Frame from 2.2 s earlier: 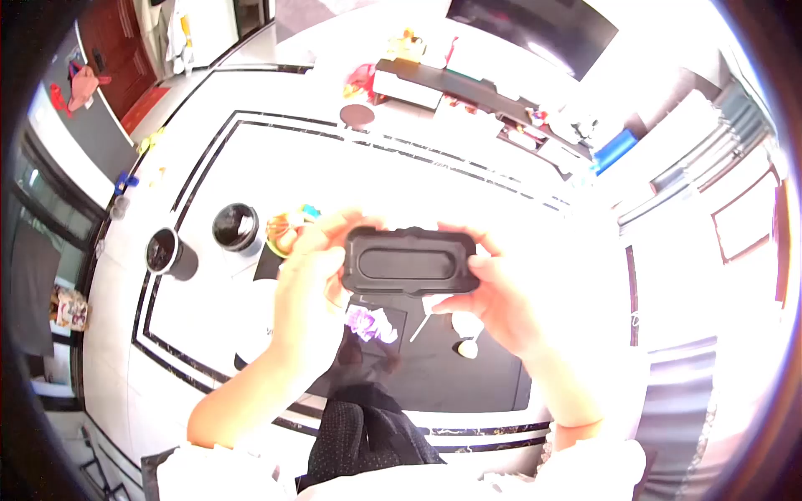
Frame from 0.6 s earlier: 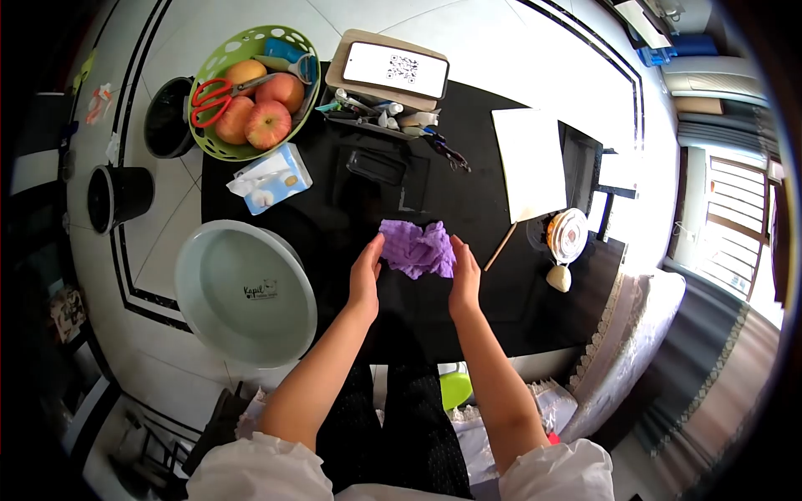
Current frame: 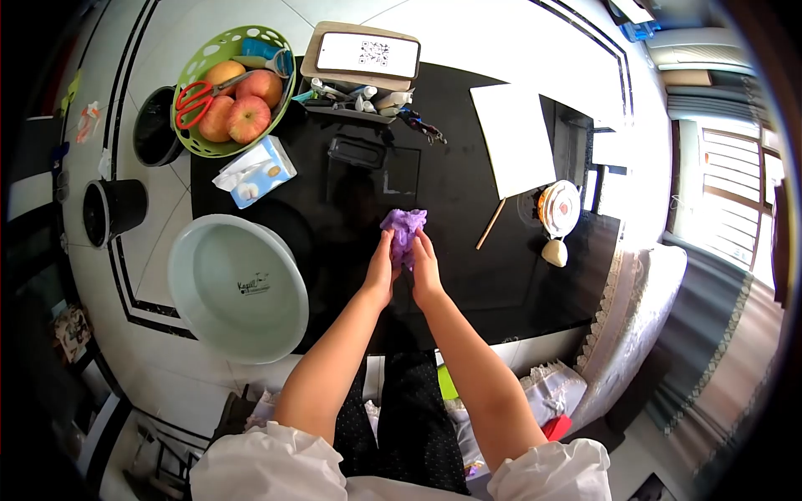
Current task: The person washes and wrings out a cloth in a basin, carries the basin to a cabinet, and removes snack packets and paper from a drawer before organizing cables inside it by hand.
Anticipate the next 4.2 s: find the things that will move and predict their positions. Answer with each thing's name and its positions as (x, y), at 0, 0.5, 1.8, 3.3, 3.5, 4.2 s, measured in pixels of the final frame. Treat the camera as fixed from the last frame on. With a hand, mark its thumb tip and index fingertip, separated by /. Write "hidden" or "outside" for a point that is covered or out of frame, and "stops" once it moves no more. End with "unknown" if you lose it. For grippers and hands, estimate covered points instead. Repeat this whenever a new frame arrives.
purple cloth: (402, 234) (354, 282) (252, 284) (251, 277) (253, 288) (246, 296)
left hand: (383, 231)/(394, 227) (309, 295)/(333, 273) (249, 298)/(231, 271) (251, 290)/(235, 266) (256, 304)/(250, 284) (231, 299)/(230, 294)
right hand: (415, 240)/(414, 229) (364, 311)/(374, 276) (260, 289)/(279, 274) (259, 287)/(275, 268) (257, 265)/(256, 269) (263, 298)/(275, 293)

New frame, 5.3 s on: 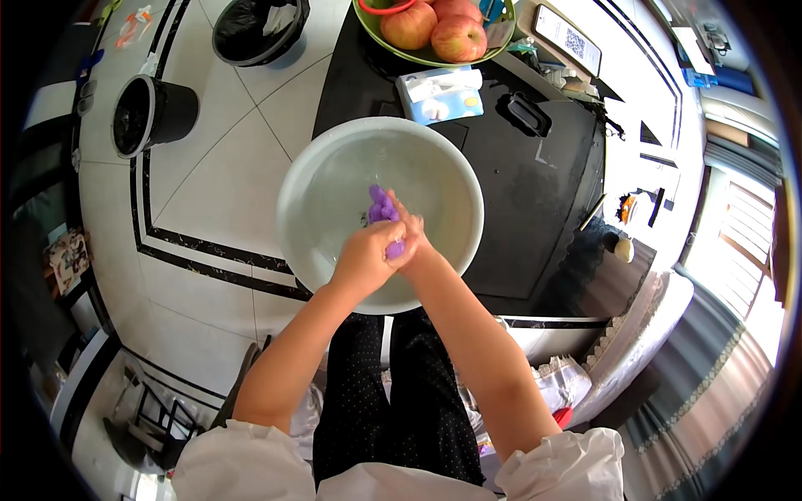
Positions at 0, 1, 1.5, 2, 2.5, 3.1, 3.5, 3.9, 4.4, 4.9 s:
purple cloth: (386, 222) (389, 209) (385, 233) (380, 214) (390, 225) (383, 225) (374, 211) (387, 218) (383, 246) (369, 206)
left hand: (415, 242)/(401, 235) (388, 215)/(382, 189) (399, 232)/(385, 237) (376, 219)/(373, 190) (403, 226)/(395, 211) (364, 197)/(357, 193) (375, 220)/(369, 181) (402, 224)/(393, 211) (383, 206)/(375, 214) (372, 219)/(363, 189)
right hand: (394, 194)/(375, 205) (397, 189)/(398, 185) (398, 199)/(376, 218) (399, 234)/(411, 202) (398, 188)/(385, 197) (412, 217)/(411, 219) (398, 220)/(407, 190) (397, 183)/(382, 188) (398, 208)/(384, 223) (390, 222)/(401, 189)

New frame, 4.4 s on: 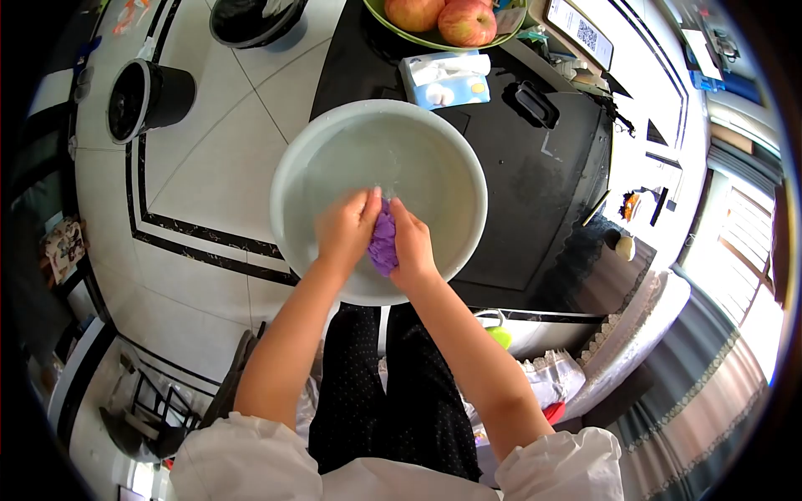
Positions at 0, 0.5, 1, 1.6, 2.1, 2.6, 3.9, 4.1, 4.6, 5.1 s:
purple cloth: (382, 238) (369, 195) (387, 216) (383, 225) (376, 194) (382, 222) (380, 209) (376, 211) (375, 194) (374, 193)
left hand: (383, 197)/(374, 204) (371, 209)/(363, 178) (405, 233)/(397, 218) (375, 200)/(366, 203) (367, 207)/(362, 173) (359, 213)/(355, 181) (416, 228)/(403, 220) (405, 220)/(390, 222) (373, 197)/(360, 159) (369, 194)/(360, 179)
right hand: (399, 200)/(383, 214) (390, 212)/(402, 179) (397, 184)/(391, 188) (412, 217)/(404, 206) (394, 207)/(427, 172) (394, 250)/(408, 195) (389, 166)/(374, 178) (392, 182)/(373, 188) (397, 209)/(411, 177) (387, 202)/(405, 171)

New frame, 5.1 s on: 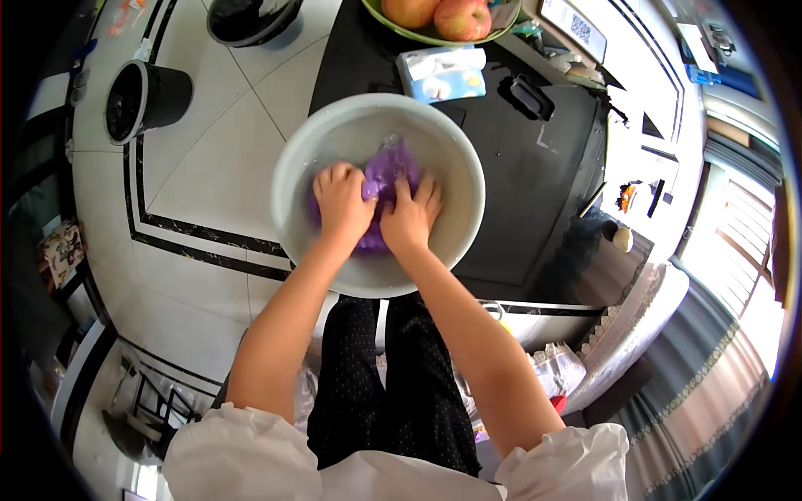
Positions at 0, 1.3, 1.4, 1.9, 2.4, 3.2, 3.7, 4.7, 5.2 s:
purple cloth: (376, 194) (397, 244) (398, 250) (400, 245) (392, 238) (407, 234) (422, 256) (454, 224) (450, 223)
left hand: (371, 195)/(363, 181) (427, 271)/(408, 239) (428, 269)/(407, 246) (422, 241)/(409, 241) (408, 223)/(394, 237) (374, 212)/(373, 202) (421, 242)/(407, 199) (275, 180)/(266, 154) (271, 170)/(265, 149)
right hand: (388, 203)/(405, 173) (401, 195)/(376, 205) (392, 198)/(374, 208) (390, 197)/(372, 206) (401, 210)/(382, 218) (425, 231)/(434, 215) (429, 234)/(422, 224) (461, 199)/(473, 200) (468, 185)/(478, 191)

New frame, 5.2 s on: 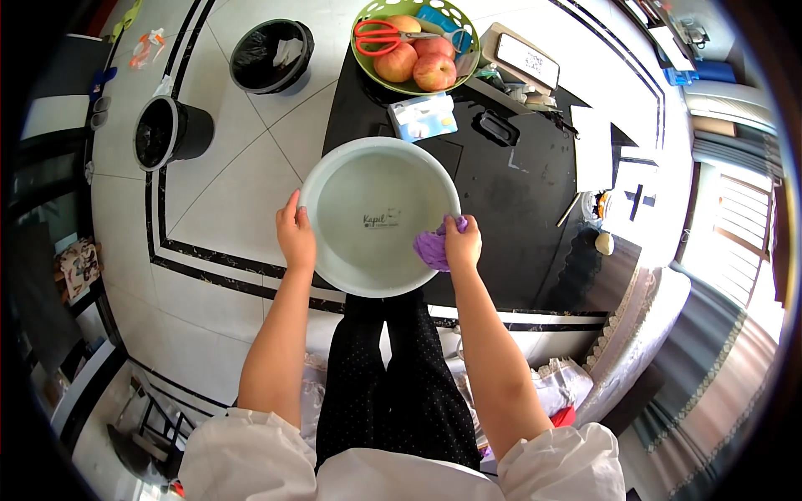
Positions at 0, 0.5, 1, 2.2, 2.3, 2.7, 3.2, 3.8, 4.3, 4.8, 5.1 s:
purple cloth: (437, 247) (438, 259) (488, 347) (217, 490) (170, 475) (52, 354) hidden hidden hidden hidden hidden
pale green basin: (380, 218) (377, 233) (385, 334) (99, 421) (79, 401) hidden hidden hidden hidden hidden hidden
left hand: (302, 209)/(297, 194) (296, 227)/(291, 216) (255, 329)/(246, 304) (52, 370)/(45, 338) (41, 351)/(36, 321) unknown
right hand: (448, 217)/(458, 221) (452, 230)/(459, 234) (512, 309)/(515, 303) (174, 474)/(182, 463) (124, 449)/(131, 441) unknown

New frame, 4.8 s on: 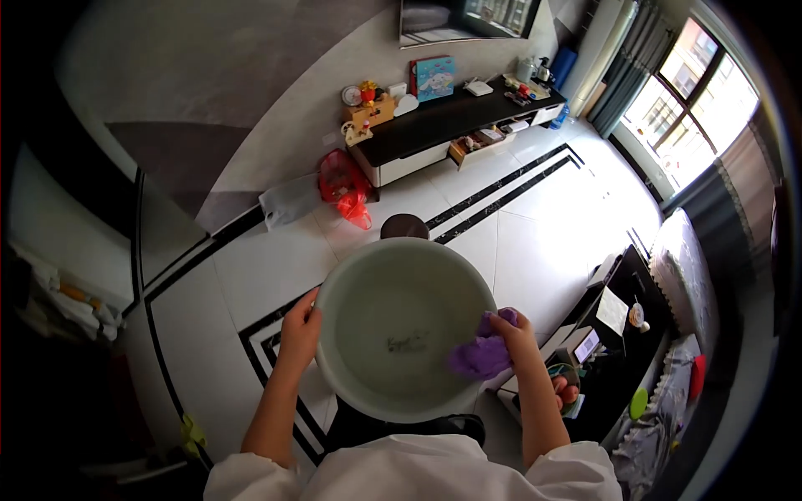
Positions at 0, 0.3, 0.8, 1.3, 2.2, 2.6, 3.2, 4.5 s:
purple cloth: (484, 351) (474, 300) (527, 213) (551, 165) (511, 96) (496, 80) (484, 78) (466, 124)
pale green basin: (406, 329) (406, 262) (472, 185) (506, 151) (477, 92) (467, 80) (456, 77) (435, 113)
left hand: (318, 308)/(319, 288) (337, 229)/(341, 216) (410, 162)/(414, 154) (454, 139)/(450, 136) (440, 92)/(435, 92) (435, 86)/(429, 86) (429, 80)/(422, 79) (406, 106)/(404, 107)
right hand: (491, 318)/(490, 320) (487, 269)/(485, 273) (531, 191)/(530, 197) (549, 148)/(549, 154) (507, 87)/(507, 91) (490, 71)/(490, 74) (476, 70)/(476, 73) (468, 118)/(470, 122)

